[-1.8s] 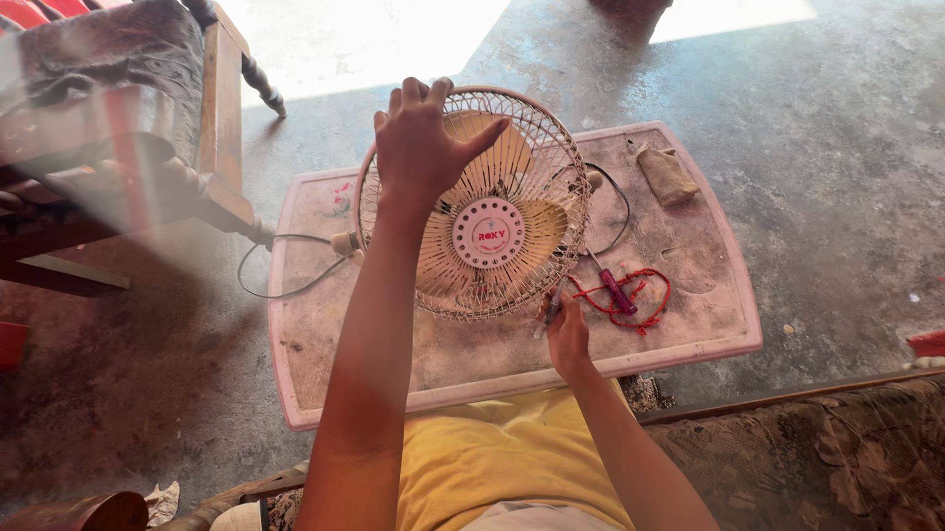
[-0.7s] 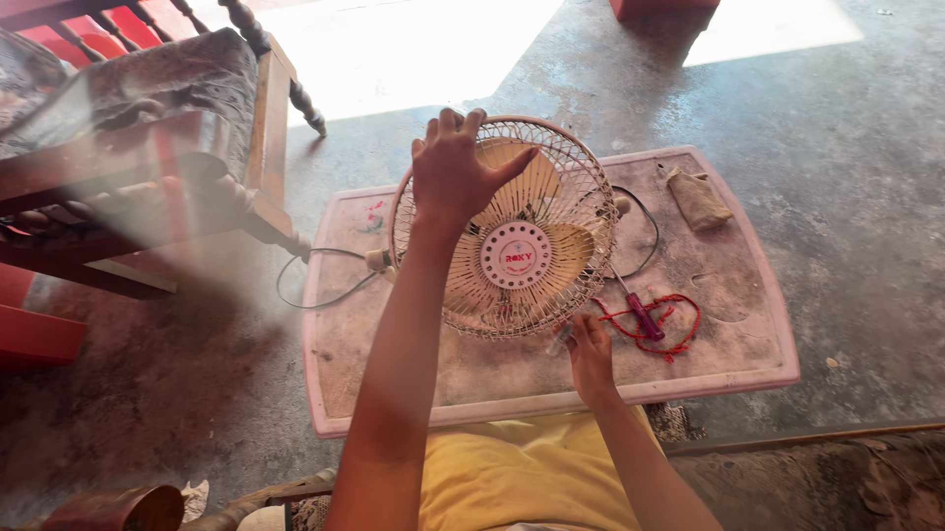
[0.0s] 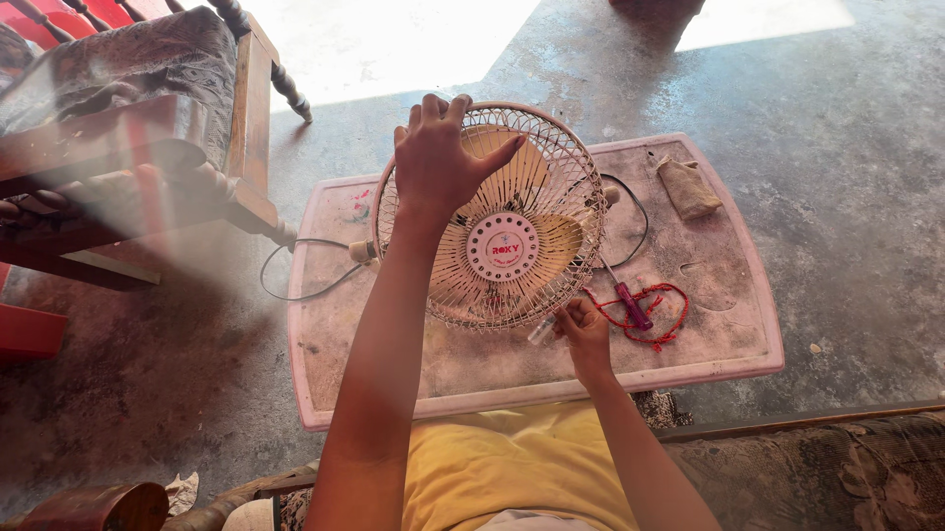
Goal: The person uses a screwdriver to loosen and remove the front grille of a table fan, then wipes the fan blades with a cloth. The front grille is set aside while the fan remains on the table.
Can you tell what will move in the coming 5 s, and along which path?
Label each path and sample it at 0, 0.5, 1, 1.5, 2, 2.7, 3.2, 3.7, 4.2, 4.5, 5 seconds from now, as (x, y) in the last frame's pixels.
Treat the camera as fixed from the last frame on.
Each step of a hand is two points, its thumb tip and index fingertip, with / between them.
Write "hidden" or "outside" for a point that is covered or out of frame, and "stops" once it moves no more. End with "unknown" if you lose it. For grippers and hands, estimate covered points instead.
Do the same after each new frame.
clear-handled screwdriver: (545, 327) (556, 331) stops

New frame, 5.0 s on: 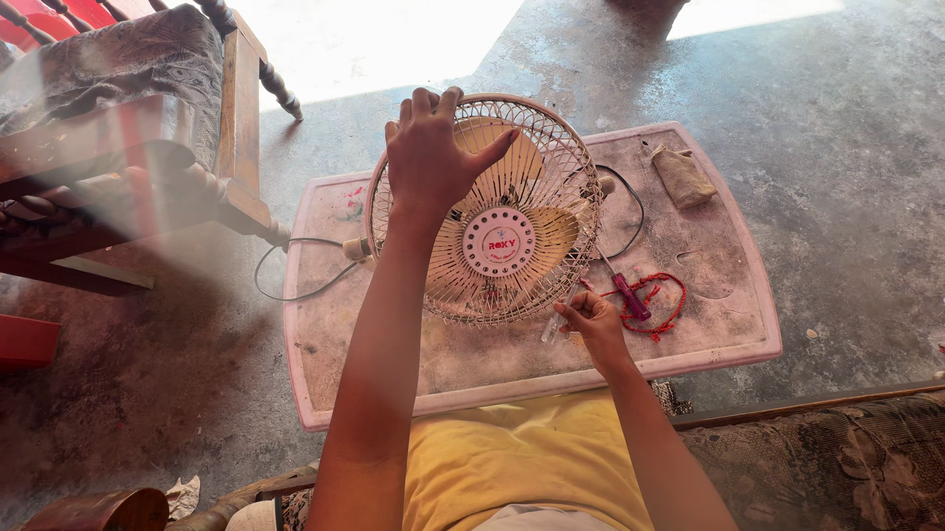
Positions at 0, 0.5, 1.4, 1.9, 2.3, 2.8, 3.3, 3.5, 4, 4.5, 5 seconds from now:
clear-handled screwdriver: (555, 324) (544, 318) (551, 328) (533, 318) (526, 320) hidden hidden hidden (645, 280) (638, 286) hidden
left hand: (516, 138)/(449, 96) (518, 139)/(452, 96) (517, 139)/(451, 96) (517, 139)/(451, 94) (514, 140)/(449, 95) (512, 139)/(448, 95) (514, 140)/(449, 95) (513, 140)/(449, 97) (511, 144)/(448, 99) (516, 149)/(450, 104) (516, 157)/(450, 113)
right hand: (560, 307)/(566, 308) (558, 304)/(550, 301) (554, 311)/(556, 304) (551, 316)/(541, 316) (558, 323)/(551, 311) (556, 323)/(549, 324) (552, 319)/(548, 326) (573, 322)/(575, 320) (640, 250)/(639, 243) (656, 211)/(644, 202) (558, 221)/(587, 177)

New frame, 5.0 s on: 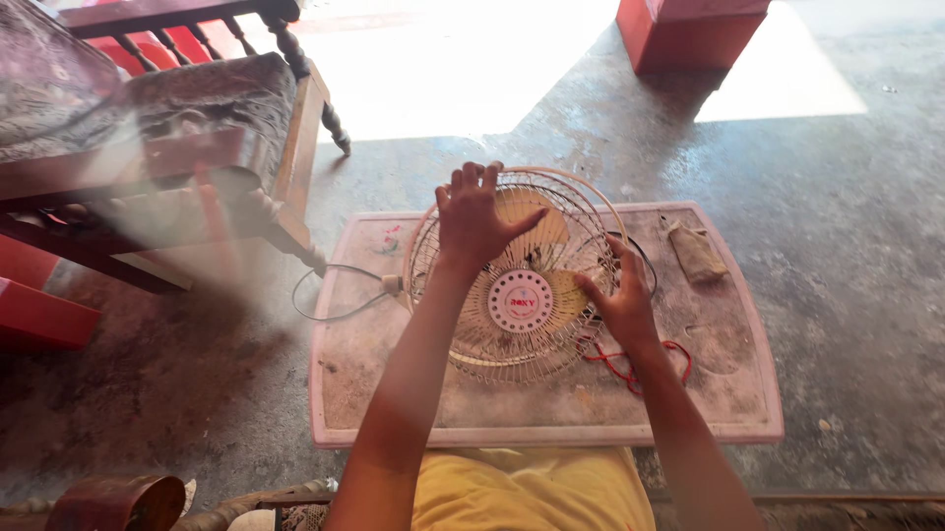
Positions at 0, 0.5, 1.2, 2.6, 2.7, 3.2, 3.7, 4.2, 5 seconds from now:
front wire grille with pink badge: (517, 294) (521, 296) (524, 290) (528, 283) (527, 284) (528, 283) (523, 283) (517, 283) (514, 272)
cream plastic rim ring: (515, 267) (519, 269) (514, 266) (398, 303) (398, 322) (418, 335) stops
left hand: (548, 214)/(492, 168) (529, 207)/(492, 166) (471, 186)/(472, 180) (289, 307)/(290, 302) (290, 326)/(293, 322) (332, 314)/(324, 307) (388, 322)/(386, 309) (436, 320)/(410, 300) (425, 309)/(404, 291)
right hand: (580, 274)/(610, 238) (576, 285)/(611, 242) (578, 273)/(612, 242) (577, 268)/(603, 236) (576, 268)/(603, 235) (579, 267)/(606, 235) (578, 267)/(604, 235) (571, 262)/(603, 234) (580, 238)/(612, 219)

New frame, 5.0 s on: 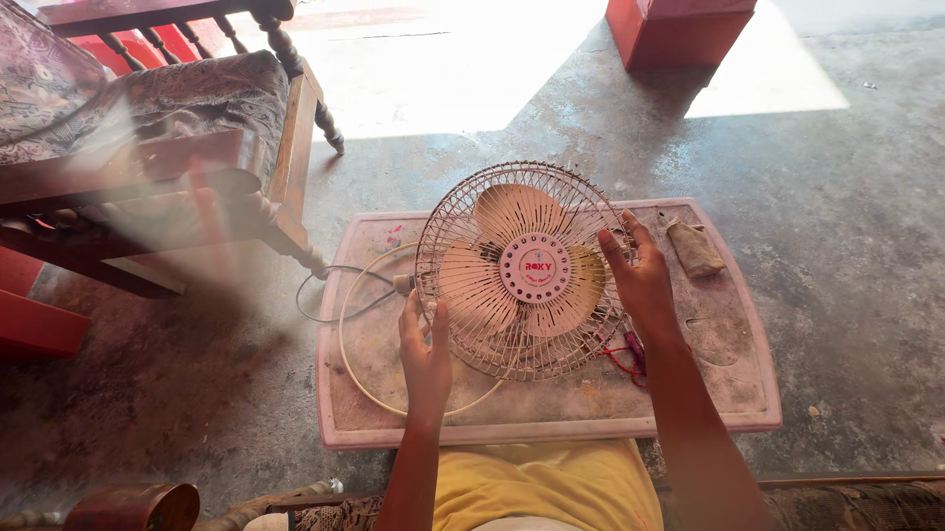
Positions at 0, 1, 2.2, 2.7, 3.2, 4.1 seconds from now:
front wire grille with pink badge: (530, 268) (582, 273) (710, 299) (740, 338) (740, 338) (694, 315)
left hand: (441, 307)/(417, 288) (470, 310)/(457, 289) (628, 351)/(581, 295) (670, 386)/(613, 319) (664, 361)/(625, 306) (619, 379)/(619, 352)
right hand: (598, 234)/(626, 213) (671, 242)/(681, 227) (841, 287)/(822, 282) (899, 318)/(858, 298) (870, 343)/(855, 321) (775, 354)/(821, 335)

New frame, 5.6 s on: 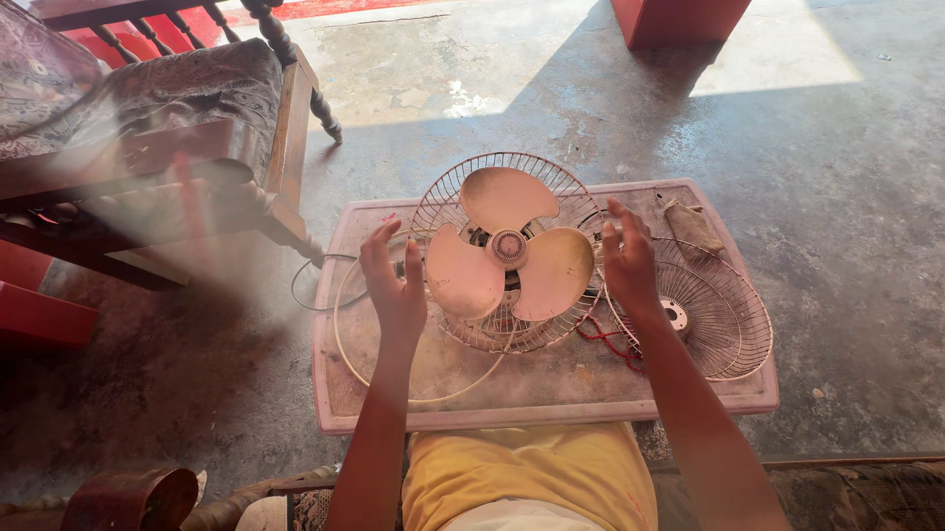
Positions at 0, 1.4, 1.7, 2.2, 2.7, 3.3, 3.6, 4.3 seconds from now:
three-blade table fan: (506, 249) (512, 250) (508, 250) (420, 289) (448, 303) (485, 278) (493, 256) (493, 246)
folded beige cloth: (692, 230) (692, 230) (692, 230) (692, 230) (680, 223) (717, 217) (696, 245) (622, 258)
left hand: (411, 246)/(396, 225) (426, 246)/(416, 246) (413, 250)/(412, 255) (323, 300)/(326, 300) (350, 304)/(353, 297) (387, 271)/(386, 260) (397, 251)/(394, 252) (397, 246)/(397, 247)
right hand: (610, 226)/(611, 202) (603, 242)/(611, 213) (621, 240)/(625, 215) (631, 224)/(629, 221) (678, 239)/(687, 236) (728, 224)/(734, 218) (718, 244)/(746, 231) (636, 258)/(651, 231)

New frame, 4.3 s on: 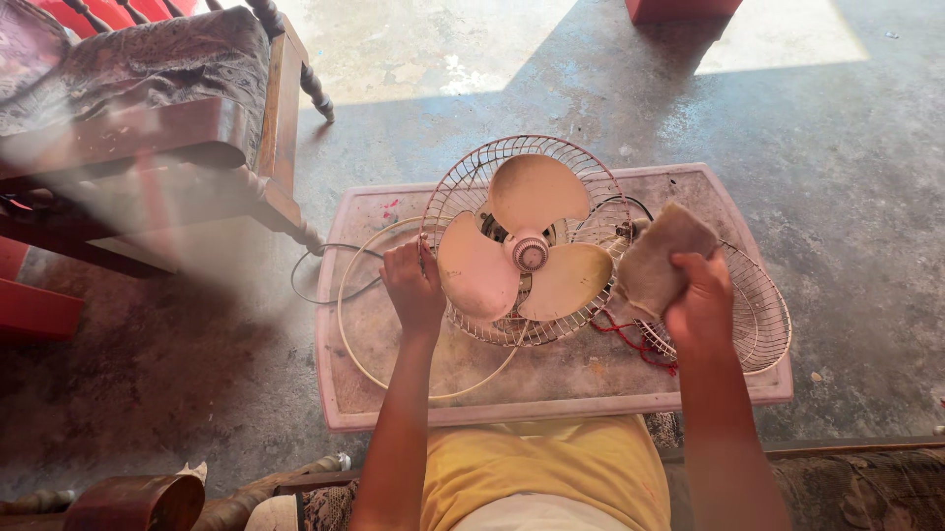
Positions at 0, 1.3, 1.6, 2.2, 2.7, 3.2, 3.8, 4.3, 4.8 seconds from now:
folded beige cloth: (664, 260) (480, 194) (549, 185) (567, 275) (604, 223) (572, 215) (597, 203) (610, 222) (620, 227)
left hand: (426, 248)/(425, 249) (500, 271)/(453, 231) (499, 275)/(450, 237) (501, 275)/(466, 239) (500, 277)/(470, 255) stops
right hand: (678, 260)/(693, 231) (508, 221)/(499, 184) (558, 182)/(558, 154) (577, 299)/(571, 276) (594, 254)/(605, 229) (565, 247)/(570, 222) (585, 233)/(594, 203) (599, 237)/(614, 219) (604, 248)/(623, 225)

